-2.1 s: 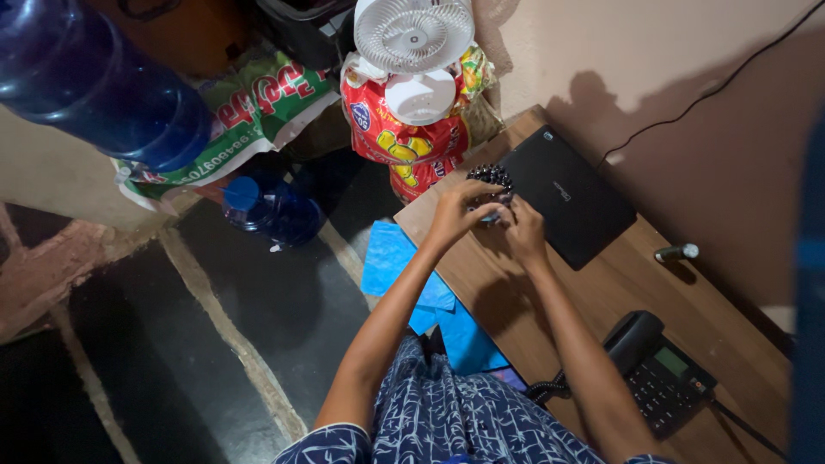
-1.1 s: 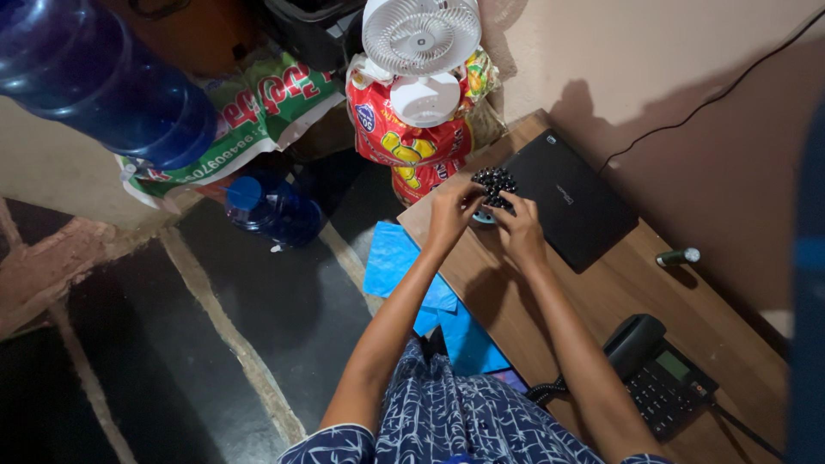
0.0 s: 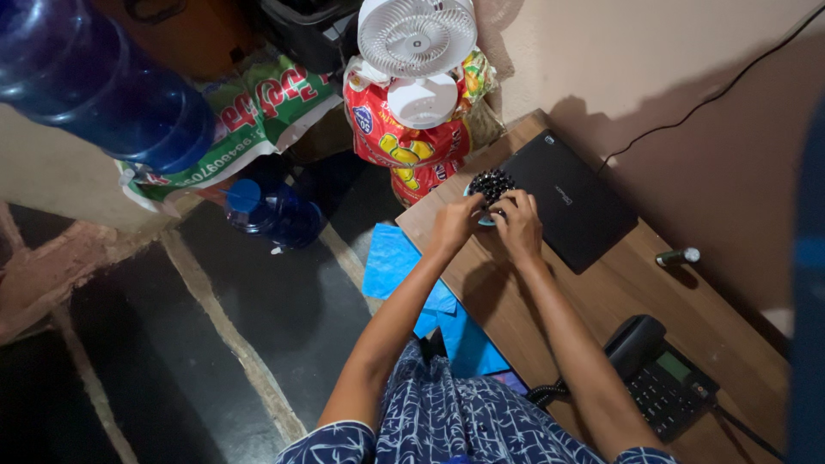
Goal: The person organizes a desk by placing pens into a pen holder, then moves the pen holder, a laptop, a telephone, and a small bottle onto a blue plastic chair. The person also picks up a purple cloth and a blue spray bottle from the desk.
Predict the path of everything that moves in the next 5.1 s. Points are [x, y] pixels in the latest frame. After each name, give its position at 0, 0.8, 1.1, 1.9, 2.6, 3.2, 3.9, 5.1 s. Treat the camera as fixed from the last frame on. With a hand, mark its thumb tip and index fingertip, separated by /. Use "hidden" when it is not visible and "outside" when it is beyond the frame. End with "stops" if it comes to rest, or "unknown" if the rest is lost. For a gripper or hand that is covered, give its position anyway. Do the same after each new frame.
bunch of black pens: [491, 188] [491, 189] [492, 187] [492, 188] [490, 187] [492, 185] [500, 211] [482, 376]
round light-blue pen holder: [485, 209] [485, 209] [485, 209] [485, 209] [485, 209] [485, 209] [507, 217] [467, 410]
left hand: [483, 212]/[480, 206] [468, 229]/[470, 207] [466, 239]/[470, 210] [461, 251]/[468, 210] [456, 245]/[470, 210] [466, 245]/[454, 200] [475, 254]/[472, 209] [447, 375]/[475, 334]
right hand: [493, 215]/[494, 208] [490, 211]/[495, 205] [489, 210]/[494, 205] [489, 206]/[493, 201] [486, 209]/[491, 205] [515, 217]/[534, 190] [503, 245]/[526, 210] [453, 372]/[509, 384]

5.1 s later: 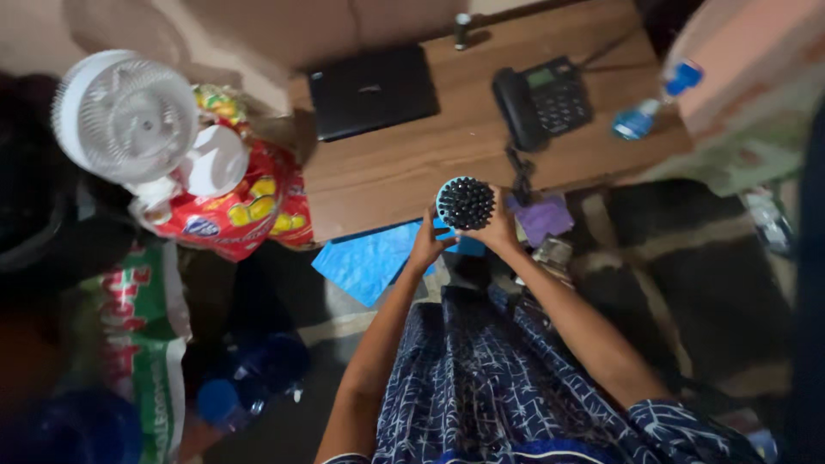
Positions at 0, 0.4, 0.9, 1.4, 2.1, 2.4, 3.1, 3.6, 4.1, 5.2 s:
bunch of black pens: [468, 204] [558, 239] [662, 314] [702, 384] outside outside outside [744, 447] stops
round light-blue pen holder: [462, 208] [550, 244] [651, 316] [687, 383] outside outside outside [733, 437] stops
left hand: [461, 239]/[437, 198] [551, 280]/[538, 225] [667, 359]/[672, 307] [726, 437]/[728, 383] outside outside outside [668, 433]/[674, 400] [574, 340]/[580, 303] [477, 149]/[462, 106]
right hand: [456, 230]/[487, 185] [548, 272]/[599, 235] [684, 360]/[735, 330] [739, 443]/[816, 427] outside outside outside [746, 449]/[784, 436] [622, 344]/[638, 308] [505, 140]/[513, 99]

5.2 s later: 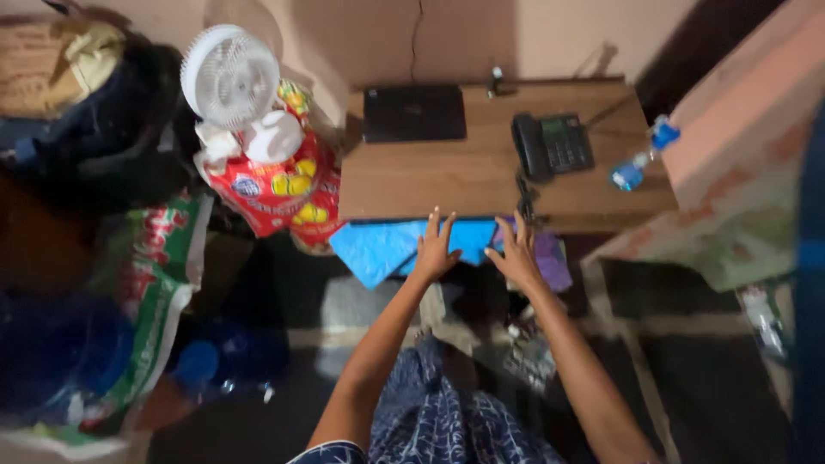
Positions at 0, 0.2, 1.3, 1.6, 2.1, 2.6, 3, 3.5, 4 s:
black laptop: [414, 113] [414, 113] [426, 137] [429, 140] [435, 157] [449, 155] [525, 195] [620, 345] outside
left hand: [460, 252]/[452, 212] [439, 207]/[427, 174] [392, 137]/[369, 127] [393, 142]/[375, 138] [392, 160]/[383, 155] [396, 158]/[391, 145] [466, 180]/[470, 161] [563, 309]/[570, 296] [634, 410]/[640, 382]
right hand: [487, 251]/[499, 217] [480, 211]/[492, 179] [450, 127]/[468, 108] [458, 118]/[476, 118] [465, 141]/[475, 146] [492, 152]/[506, 155] [570, 224]/[585, 224] [662, 395]/[693, 408] outside

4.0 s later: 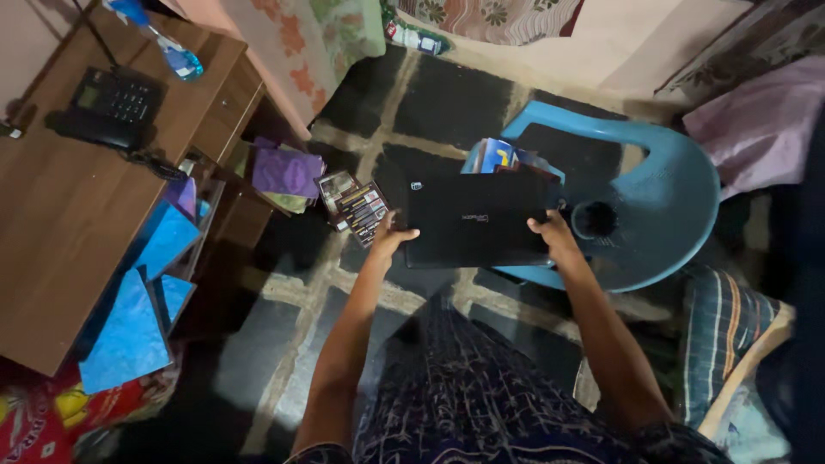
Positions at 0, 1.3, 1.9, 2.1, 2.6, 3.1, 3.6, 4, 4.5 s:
black laptop: [476, 220] [516, 187] [512, 185] [512, 183] [507, 221] [507, 221] hidden hidden hidden
left hand: [418, 231]/[404, 210] [502, 242]/[471, 237] [506, 238]/[455, 236] [497, 231]/[453, 220] [425, 223]/[386, 207] [277, 221]/[224, 219] [217, 187]/[158, 169] [151, 133]/[92, 119] [89, 99]/[48, 101]
right hand: [522, 218]/[524, 212] [536, 162]/[532, 142] [537, 160]/[538, 134] [527, 172]/[528, 137] [436, 200]/[439, 156] [310, 198]/[290, 151] [229, 146]/[205, 100] [160, 94]/[129, 48] [111, 62]/[95, 22]

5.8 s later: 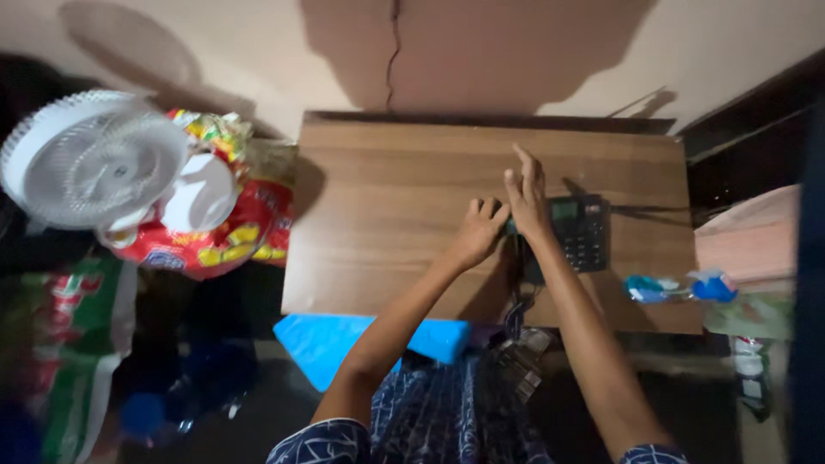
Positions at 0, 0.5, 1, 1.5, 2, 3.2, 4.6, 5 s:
small green bottle with silver cap: [508, 226] [429, 287] [331, 365] [92, 430] [2, 401] outside hidden hidden
left hand: [498, 231]/[510, 208] [468, 298]/[463, 271] [364, 343]/[348, 317] [140, 400]/[119, 382] [68, 385]/[29, 377] [81, 367]/[34, 354] [463, 298]/[452, 262] [497, 256]/[482, 237]
right hand: [509, 171]/[518, 146] [437, 375]/[433, 312] [347, 369]/[344, 345] [110, 425]/[109, 397] [22, 406]/[29, 376] [66, 331]/[41, 302] [523, 288]/[522, 275] [494, 294]/[523, 278]

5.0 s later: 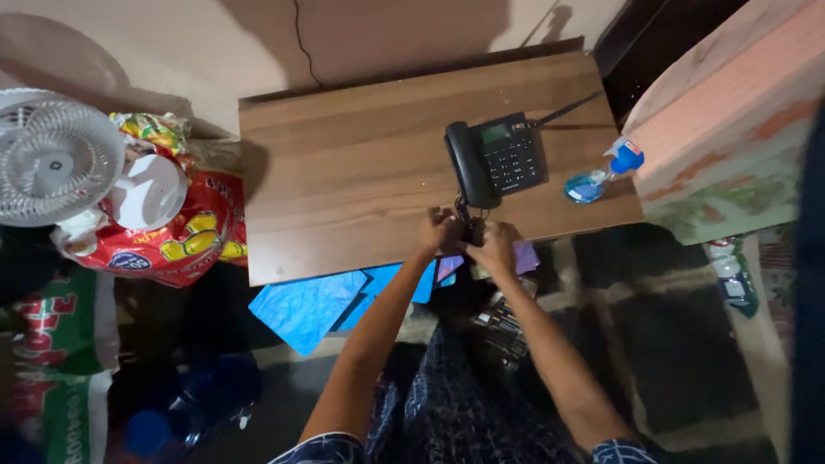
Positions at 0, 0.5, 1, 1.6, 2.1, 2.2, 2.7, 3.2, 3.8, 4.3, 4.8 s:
black desk telephone: [496, 159] [483, 164] [485, 174] [491, 241] [572, 355] [594, 385] outside outside outside outside outside
left hand: [457, 210]/[441, 198] [463, 192]/[445, 185] [459, 199]/[450, 189] [453, 281]/[445, 259] [517, 373]/[520, 342] [537, 396]/[540, 365] outside outside outside outside outside
right hand: [462, 243]/[485, 224] [508, 171]/[528, 152] [518, 156]/[528, 149] [533, 238]/[534, 227] [619, 389]/[622, 370] [641, 424]/[647, 406] outside outside outside outside outside

